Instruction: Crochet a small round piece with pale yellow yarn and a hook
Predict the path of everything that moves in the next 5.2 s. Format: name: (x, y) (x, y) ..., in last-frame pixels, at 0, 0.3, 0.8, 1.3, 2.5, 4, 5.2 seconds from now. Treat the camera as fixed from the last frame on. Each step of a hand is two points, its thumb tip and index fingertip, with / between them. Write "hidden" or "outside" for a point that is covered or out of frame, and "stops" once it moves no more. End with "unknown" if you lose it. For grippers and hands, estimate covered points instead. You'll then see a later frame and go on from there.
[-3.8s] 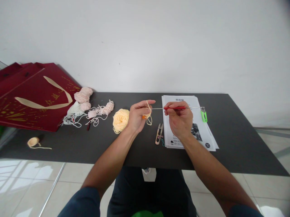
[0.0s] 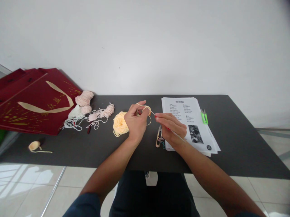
red-handled crochet hook: (165, 125) (172, 112) (173, 114) (168, 119) (167, 115) (177, 109) (168, 110)
left hand: (147, 108)/(145, 103) (151, 108)/(146, 101) (150, 109)/(147, 102) (149, 108)/(144, 101) (147, 107)/(146, 102) (153, 112)/(154, 104) (155, 109)/(151, 99)
right hand: (159, 122)/(155, 120) (165, 112)/(167, 111) (164, 113)/(167, 112) (160, 118)/(160, 116) (160, 114)/(162, 111) (167, 109)/(173, 108) (163, 109)/(163, 108)

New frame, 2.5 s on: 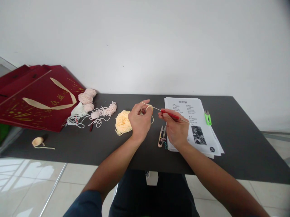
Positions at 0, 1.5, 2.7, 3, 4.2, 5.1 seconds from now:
red-handled crochet hook: (170, 115) (181, 109) (172, 110) (168, 121) (179, 111) (172, 109)
small round pale yellow crochet piece: (150, 110) (155, 114) (155, 113) (156, 111) (148, 114) (157, 114)
left hand: (150, 106)/(149, 101) (156, 111)/(157, 103) (159, 108)/(155, 98) (157, 107)/(153, 98) (152, 112)/(156, 105) (160, 112)/(158, 100)
right hand: (163, 114)/(165, 110) (171, 109)/(177, 108) (167, 109)/(167, 108) (159, 120)/(160, 115) (173, 110)/(175, 111) (170, 106)/(169, 108)

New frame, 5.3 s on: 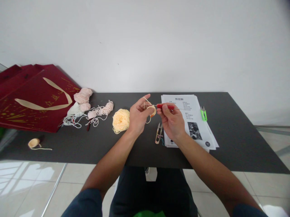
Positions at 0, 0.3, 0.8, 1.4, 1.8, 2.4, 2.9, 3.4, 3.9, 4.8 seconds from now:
red-handled crochet hook: (165, 106) (167, 106) (174, 108) (174, 108) (173, 109) (167, 116) (163, 116) (173, 109) (174, 106) (166, 111)
left hand: (156, 109)/(150, 95) (154, 108)/(148, 93) (151, 107)/(145, 93) (149, 106)/(145, 96) (149, 106)/(146, 97) (147, 106)/(144, 99) (151, 104)/(144, 95) (154, 108)/(149, 96) (151, 109)/(150, 97) (155, 106)/(148, 93)
right hand: (164, 104)/(164, 106) (165, 104)/(166, 105) (168, 106)/(170, 107) (168, 107)/(170, 107) (167, 108)/(169, 108) (161, 114)/(160, 113) (156, 116)/(156, 112) (164, 108)/(166, 108) (168, 105)/(172, 105) (160, 110)/(161, 106)

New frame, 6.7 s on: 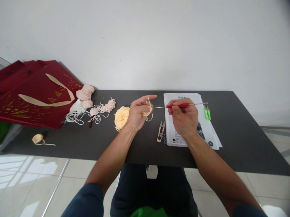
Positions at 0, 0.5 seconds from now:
red-handled crochet hook: (178, 105) (171, 103)
small round pale yellow crochet piece: (147, 111) (154, 109)
left hand: (151, 110)/(155, 97) (158, 105)/(156, 101)
right hand: (173, 105)/(175, 105) (169, 102)/(169, 103)

